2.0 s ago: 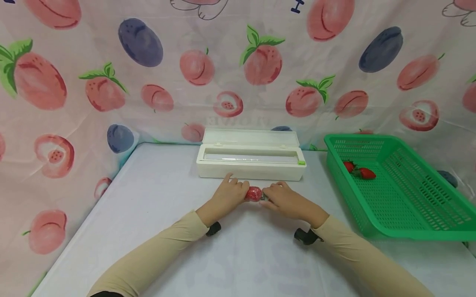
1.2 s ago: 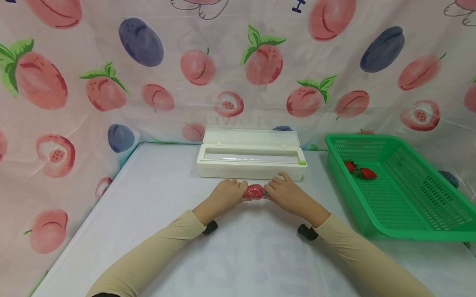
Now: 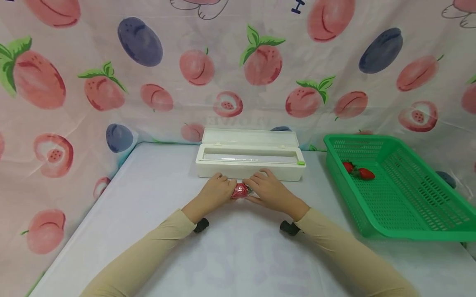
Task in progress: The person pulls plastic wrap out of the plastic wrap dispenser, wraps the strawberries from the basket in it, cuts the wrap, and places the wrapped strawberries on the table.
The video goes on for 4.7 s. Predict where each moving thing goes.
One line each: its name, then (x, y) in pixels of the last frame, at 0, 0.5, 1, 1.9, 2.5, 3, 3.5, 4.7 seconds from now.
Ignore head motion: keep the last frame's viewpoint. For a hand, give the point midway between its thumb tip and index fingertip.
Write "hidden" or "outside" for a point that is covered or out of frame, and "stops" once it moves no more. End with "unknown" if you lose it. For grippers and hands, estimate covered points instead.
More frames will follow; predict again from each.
plastic-wrapped strawberry: (240, 191) (189, 176) (155, 182) (152, 184) stops
left hand: (235, 191) (191, 178) (158, 183) (156, 186) (155, 182) (174, 161) (220, 156) (226, 165)
right hand: (245, 190) (197, 177) (164, 178) (160, 184) (157, 180) (183, 161) (244, 156) (280, 169)

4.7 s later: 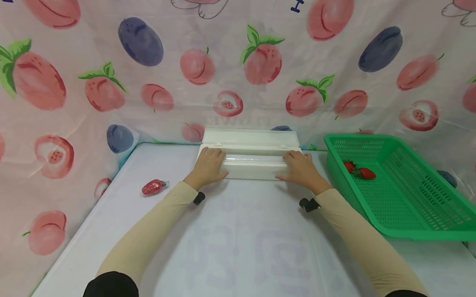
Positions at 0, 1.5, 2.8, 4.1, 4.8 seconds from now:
left hand: (227, 164) (231, 158) (231, 148) (220, 151) (216, 153)
right hand: (281, 168) (281, 161) (263, 155) (285, 147) (285, 150)

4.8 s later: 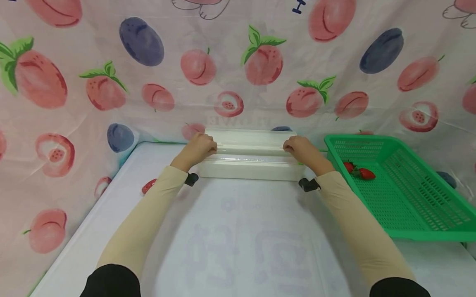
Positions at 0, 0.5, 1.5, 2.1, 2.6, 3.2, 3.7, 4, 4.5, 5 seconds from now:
clear plastic wrap sheet: (251, 155) (251, 154) (250, 153) (251, 149) (251, 147) (251, 144) (252, 144) (252, 143) (252, 143) (253, 152)
left hand: (217, 153) (216, 154) (203, 142) (203, 134) (200, 131) (200, 126) (198, 125) (196, 126) (193, 124) (192, 144)
right hand: (285, 150) (289, 153) (295, 148) (299, 139) (303, 133) (306, 128) (309, 126) (311, 127) (314, 127) (317, 143)

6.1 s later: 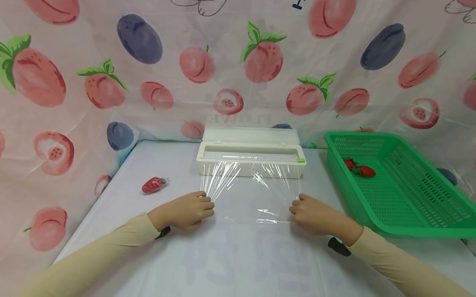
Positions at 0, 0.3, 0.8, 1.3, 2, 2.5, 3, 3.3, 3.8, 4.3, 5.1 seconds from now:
left hand: (205, 216) (205, 218) (205, 218) (212, 213) (214, 211) (222, 199) (208, 156) (203, 158) stops
right hand: (302, 219) (299, 221) (299, 222) (298, 218) (293, 204) (297, 180) (309, 146) (325, 130) (347, 133) (364, 149) (371, 156)

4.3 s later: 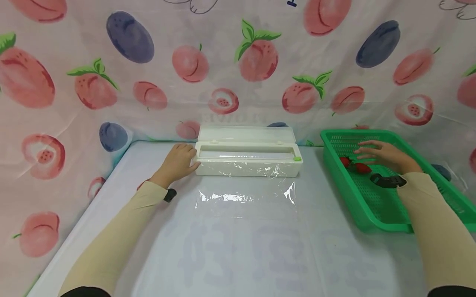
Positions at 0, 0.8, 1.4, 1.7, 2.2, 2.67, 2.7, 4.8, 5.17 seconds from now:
red strawberry with green leaves: (361, 168) (361, 168) (357, 173) (353, 175) hidden hidden hidden hidden (300, 149)
right hand: (360, 147) (366, 154) (363, 165) (358, 168) (348, 173) (343, 174) (343, 174) unknown

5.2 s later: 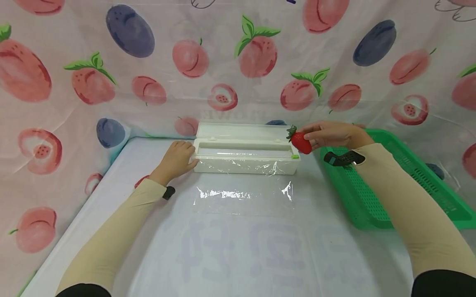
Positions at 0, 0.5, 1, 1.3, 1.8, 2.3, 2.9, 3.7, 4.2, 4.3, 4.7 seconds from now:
red strawberry with green leaves: (300, 143) (268, 162) (250, 189) (248, 195) (245, 202) (246, 201) stops
left hand: (197, 157) (196, 157) (197, 156) (197, 156) (197, 156) (197, 156) (197, 156) (197, 153) (224, 201) (224, 206) (223, 206)
right hand: (299, 138) (265, 160) (250, 184) (248, 191) (246, 197) (245, 196) (248, 192) (250, 192) (267, 206) (269, 209) (274, 213)

